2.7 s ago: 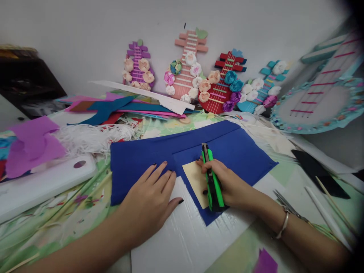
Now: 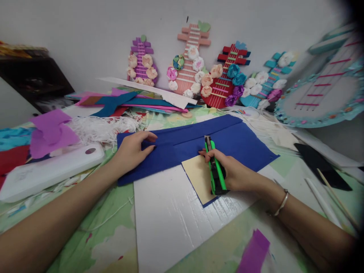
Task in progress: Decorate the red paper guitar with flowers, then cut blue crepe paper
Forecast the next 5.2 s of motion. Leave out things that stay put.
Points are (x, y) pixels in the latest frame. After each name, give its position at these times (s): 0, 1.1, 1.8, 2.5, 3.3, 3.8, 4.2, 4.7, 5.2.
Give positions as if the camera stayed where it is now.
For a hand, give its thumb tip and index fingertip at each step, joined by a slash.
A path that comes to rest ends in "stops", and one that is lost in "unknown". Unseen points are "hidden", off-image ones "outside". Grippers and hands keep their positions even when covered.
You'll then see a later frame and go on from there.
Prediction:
green and black utility knife: (215, 167) (217, 167) (218, 168) (221, 166) (222, 166) (222, 167) (222, 167) (222, 167) (228, 165)
tan rectangular card: (201, 179) (204, 178) (204, 179) (208, 180) stops
left hand: (155, 145)/(157, 140) (191, 193)/(198, 184) (192, 192)/(198, 184) (190, 193)/(199, 185) (191, 192)/(201, 180) (191, 192)/(201, 181) (190, 192)/(197, 177) (187, 190)/(194, 172) (188, 190)/(194, 173)
right hand: (213, 188)/(208, 164) (214, 190)/(209, 166) (213, 189)/(211, 166) (213, 175)/(212, 163) (214, 173)/(212, 163) (214, 173)/(212, 164) (214, 174)/(212, 164) (214, 174)/(212, 163) (216, 171)/(218, 160)

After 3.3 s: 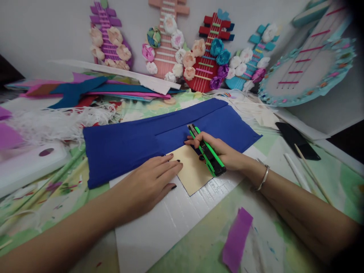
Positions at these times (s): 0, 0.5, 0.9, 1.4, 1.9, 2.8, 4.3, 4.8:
green and black utility knife: (206, 152) (206, 152) (206, 152) (207, 152) (213, 150) (213, 151) (213, 147) (236, 126)
left hand: (175, 182)/(185, 169) (175, 183)/(185, 169) (174, 183)/(181, 165) (172, 181)/(178, 161) (173, 180)/(178, 162) (174, 182)/(181, 170) (192, 176)/(191, 170) (195, 175)/(190, 162)
right hand: (199, 159)/(197, 149) (199, 160)/(197, 150) (200, 160)/(196, 150) (199, 160)/(197, 150) (201, 157)/(203, 146) (201, 157)/(202, 147) (200, 152)/(198, 140) (212, 125)/(213, 120)

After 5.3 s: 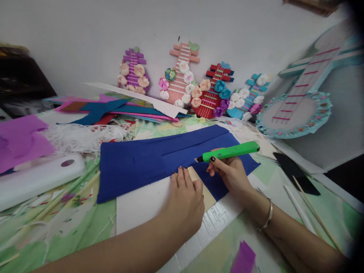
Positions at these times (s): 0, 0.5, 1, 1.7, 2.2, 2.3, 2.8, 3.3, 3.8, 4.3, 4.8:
green and black utility knife: (227, 152) (231, 159) (235, 155) (230, 167) (226, 169) (226, 169) (226, 170) (225, 170) (226, 172) (227, 173) (228, 176)
left hand: (198, 197)/(192, 185) (198, 198)/(194, 179) (198, 197)/(194, 174) stops
right hand: (211, 158)/(210, 161) (216, 154)/(222, 164) (221, 148)/(212, 149) (206, 163)/(212, 162) (206, 167)/(202, 161) (205, 166)/(201, 161) (205, 167)/(201, 161) (204, 167)/(199, 163) (205, 168)/(200, 164) stops

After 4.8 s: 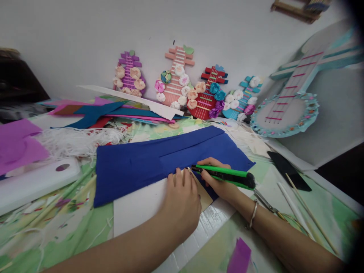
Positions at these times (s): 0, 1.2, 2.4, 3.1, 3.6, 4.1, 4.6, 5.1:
green and black utility knife: (224, 175) (226, 177) (226, 179) (226, 190) (227, 193) (228, 193) (228, 194) (231, 194)
right hand: (203, 170)/(198, 166) (205, 172)/(200, 168) (204, 173)/(200, 169) (207, 183)/(201, 173) (210, 184)/(202, 174) (211, 184)/(203, 175) stops

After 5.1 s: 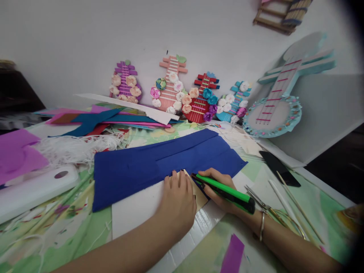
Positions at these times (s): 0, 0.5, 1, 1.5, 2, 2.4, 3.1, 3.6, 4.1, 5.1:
green and black utility knife: (223, 192) (224, 192) (225, 193) (226, 192) (227, 198) (227, 200) (230, 204) (234, 207) (236, 209) (241, 214)
right hand: (206, 185)/(200, 177) (206, 186)/(200, 177) (208, 187)/(201, 178) (209, 187)/(202, 179) (209, 191)/(203, 184) (209, 193)/(203, 183) (212, 195)/(206, 189) (213, 198)/(208, 189) (216, 201)/(209, 192) (220, 205)/(213, 196)

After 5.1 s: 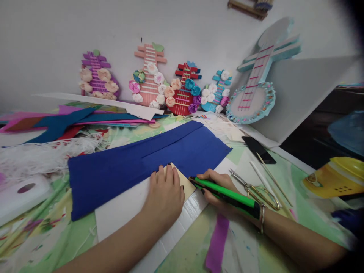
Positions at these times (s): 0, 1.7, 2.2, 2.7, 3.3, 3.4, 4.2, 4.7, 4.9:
green and black utility knife: (224, 195) (231, 206) (232, 207) (232, 209) (236, 212) (236, 208) (239, 182) (241, 161) (202, 147)
right hand: (206, 190)/(199, 184) (213, 197)/(205, 193) (212, 198)/(205, 193) (217, 203)/(206, 196) (216, 202)/(209, 197) unknown

